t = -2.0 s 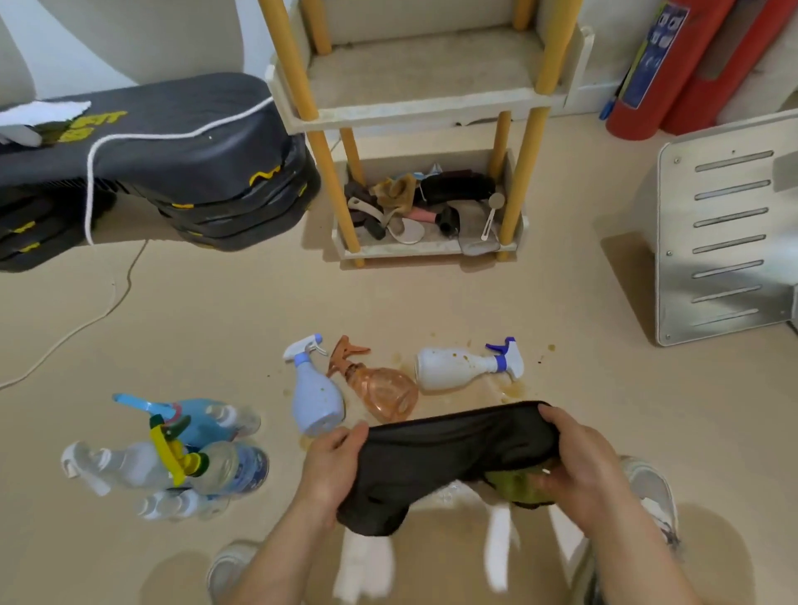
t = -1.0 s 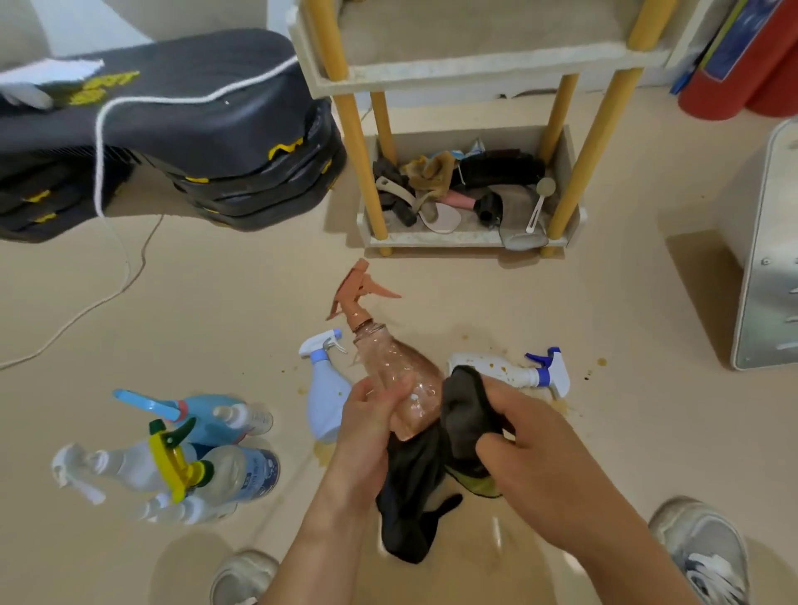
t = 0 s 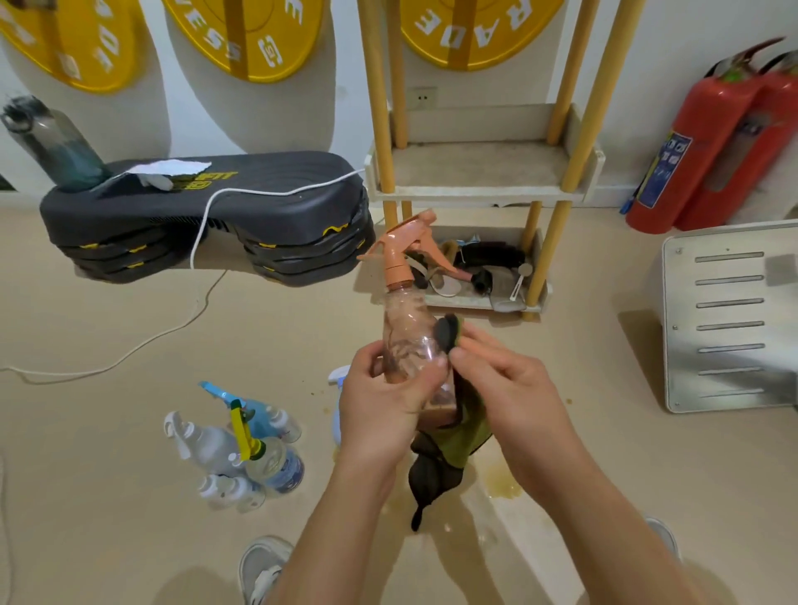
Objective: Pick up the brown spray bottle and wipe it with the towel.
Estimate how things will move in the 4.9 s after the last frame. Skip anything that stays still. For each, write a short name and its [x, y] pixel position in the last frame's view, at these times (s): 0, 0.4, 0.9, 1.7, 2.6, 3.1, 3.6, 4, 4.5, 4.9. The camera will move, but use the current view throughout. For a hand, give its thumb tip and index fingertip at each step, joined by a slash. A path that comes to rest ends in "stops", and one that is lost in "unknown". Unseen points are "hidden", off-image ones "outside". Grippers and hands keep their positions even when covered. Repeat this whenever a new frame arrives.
brown translucent spray bottle: [414, 343] [479, 387] [530, 387] [461, 336] [344, 233] [345, 261] [342, 244] [344, 230] [337, 254] [345, 252]
green and dark gray towel: [449, 443] [462, 501] [445, 460] [480, 488] [381, 306] [381, 329] [375, 323] [385, 311] [369, 321] [380, 331]
left hand: [449, 357]/[406, 338] [468, 389]/[459, 354] [429, 347]/[428, 347] [477, 392]/[440, 342] [345, 205]/[351, 202] [357, 213]/[357, 231] [358, 214]/[360, 226] [378, 221]/[346, 202] [360, 240]/[352, 204] [376, 225]/[357, 201]
right hand: [452, 346]/[432, 332] [453, 378]/[454, 345] [514, 409]/[481, 340] [432, 360]/[432, 296] [364, 320]/[362, 242] [363, 356]/[355, 307] [366, 321]/[368, 297] [368, 334]/[381, 260] [401, 240]/[399, 239] [377, 294]/[373, 283]

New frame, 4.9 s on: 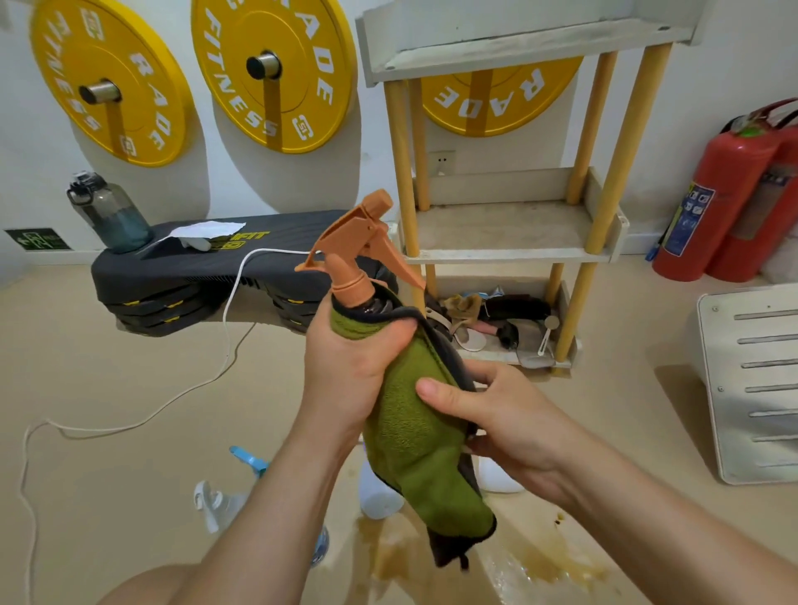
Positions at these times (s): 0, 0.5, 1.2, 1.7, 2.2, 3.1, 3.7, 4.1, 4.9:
brown translucent spray bottle: [380, 343] [388, 330] [460, 364] [514, 340] [570, 343] [557, 360] [569, 353] [525, 353] [569, 451]
green and dark gray towel: [418, 430] [426, 424] [461, 495] [477, 466] [447, 472] [498, 461] [472, 481] [473, 446] [459, 437]
left hand: [412, 323]/[392, 299] [430, 361]/[417, 322] [486, 402]/[490, 374] [516, 404]/[490, 336] [437, 380]/[418, 407] [527, 368]/[534, 358] [473, 338]/[493, 358] [420, 328]/[449, 319] [477, 332]/[493, 325]
right hand: [415, 397]/[408, 375] [437, 410]/[433, 324] [433, 328]/[427, 331] [484, 267]/[494, 306] [575, 221]/[568, 260] [564, 271]/[552, 295] [615, 245]/[610, 261] [569, 282]/[551, 299] [475, 335]/[480, 354]

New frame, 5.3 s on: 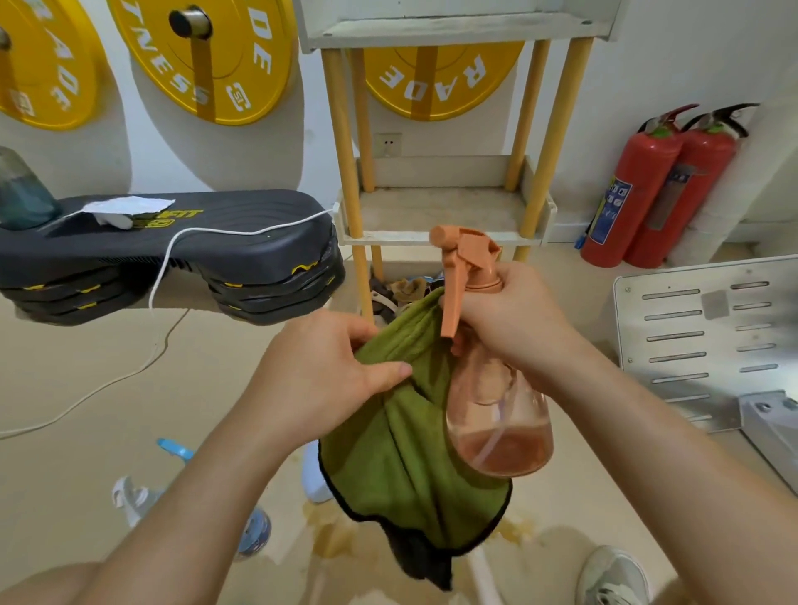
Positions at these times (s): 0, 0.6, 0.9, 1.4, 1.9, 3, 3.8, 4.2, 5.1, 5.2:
brown translucent spray bottle: [494, 393] [492, 407] [468, 446] [459, 415] [484, 438] [474, 369] [464, 319] [447, 362] [422, 379] [414, 388]
green and dark gray towel: [405, 449] [397, 387] [399, 379] [345, 397] [396, 378] [365, 340] [443, 392] [419, 365] [366, 459] [359, 476]
left hand: [414, 362]/[390, 372] [414, 325]/[404, 246] [415, 298]/[375, 325] [297, 245]/[288, 322] [404, 296]/[388, 317] [321, 273]/[372, 272] [463, 392]/[480, 354] [445, 346]/[443, 298] [371, 328]/[380, 298] [384, 339]/[402, 307]
right hand: [434, 298]/[445, 314] [421, 288]/[447, 306] [376, 354]/[386, 315] [382, 385]/[379, 355] [404, 408]/[409, 382] [422, 299]/[440, 299] [464, 258]/[440, 290] [431, 269]/[409, 303] [392, 287]/[413, 327] [393, 290]/[402, 327]

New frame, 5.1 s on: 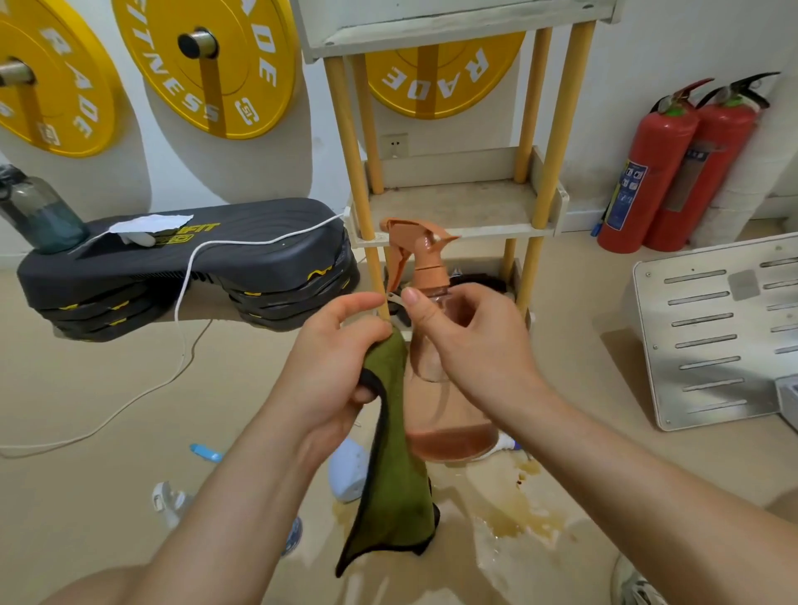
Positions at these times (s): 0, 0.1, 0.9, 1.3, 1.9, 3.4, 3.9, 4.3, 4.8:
brown translucent spray bottle: [440, 374] [432, 384] [445, 324] [410, 335] [432, 362] [427, 322] [376, 376] [377, 362] [375, 343]
green and dark gray towel: [389, 455] [383, 471] [402, 365] [401, 452] [435, 474] [443, 423] [398, 467] [358, 437] [356, 387]
left hand: [387, 327]/[394, 298] [400, 337]/[416, 305] [448, 445]/[472, 329] [440, 388]/[386, 249] [380, 328]/[378, 319] [449, 346]/[416, 307] [363, 285]/[357, 295] [352, 276]/[356, 286] [361, 286]/[360, 289]
right hand: [405, 286]/[428, 324] [407, 288]/[417, 325] [440, 290]/[422, 307] [399, 285]/[410, 284] [399, 315]/[395, 321] [450, 271]/[422, 305] [369, 343]/[370, 327] [361, 457]/[373, 344] [373, 434]/[382, 343]

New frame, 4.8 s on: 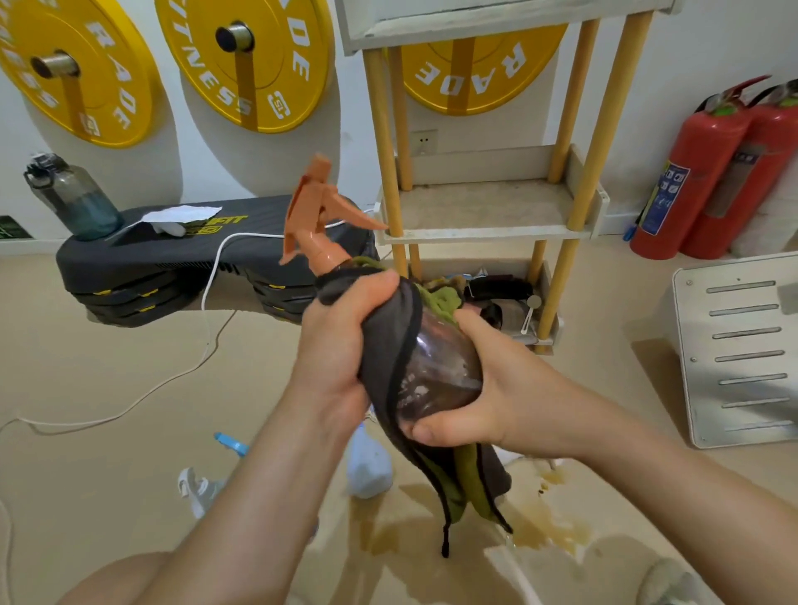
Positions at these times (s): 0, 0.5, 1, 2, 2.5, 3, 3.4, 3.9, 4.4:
brown translucent spray bottle: [414, 343] [430, 324] [430, 282] [490, 322] [503, 351] [476, 333] [489, 326] [424, 351] [388, 357]
green and dark gray towel: [393, 387] [431, 436] [449, 401] [410, 400] [444, 438] [452, 384] [473, 389] [456, 332] [441, 455]
left hand: [401, 283]/[399, 286] [410, 278]/[417, 287] [445, 307]/[436, 291] [389, 272]/[395, 302] [513, 318]/[518, 331] [463, 290]/[474, 295] [514, 354]/[487, 270] [425, 318]/[438, 291] [383, 273]/[384, 273]
right hand: [412, 437]/[419, 343] [407, 409]/[436, 322] [439, 389]/[438, 329] [481, 274]/[466, 286] [498, 281]/[469, 304] [482, 258]/[441, 288] [504, 268]/[466, 297] [469, 300]/[444, 316] [396, 338]/[370, 361]

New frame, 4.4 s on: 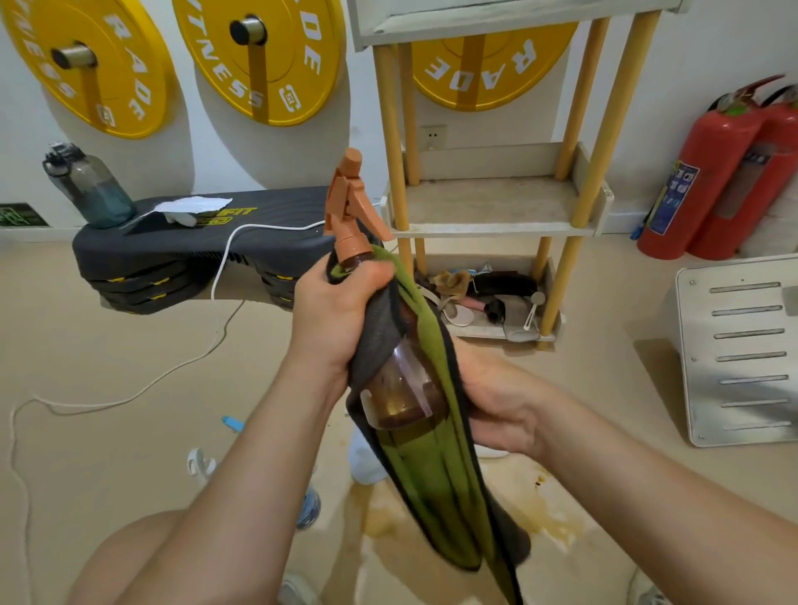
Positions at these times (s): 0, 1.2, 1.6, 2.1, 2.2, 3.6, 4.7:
brown translucent spray bottle: [389, 343] [434, 298] [476, 274] [388, 309] [378, 302] [408, 313] [410, 360]
green and dark gray towel: [436, 437] [447, 446] [475, 394] [479, 438] [448, 440] [440, 447] [434, 452]
left hand: [386, 263]/[387, 263] [393, 264]/[423, 304] [477, 342]/[442, 367] [394, 277]/[392, 278] [384, 273]/[386, 273] [383, 243]/[389, 255] [381, 325]/[408, 337]
right hand: [396, 326]/[371, 347] [406, 344]/[431, 272] [466, 297]/[459, 281] [399, 356]/[419, 270] [403, 321]/[412, 266] [441, 306]/[415, 307] [432, 342]/[414, 354]

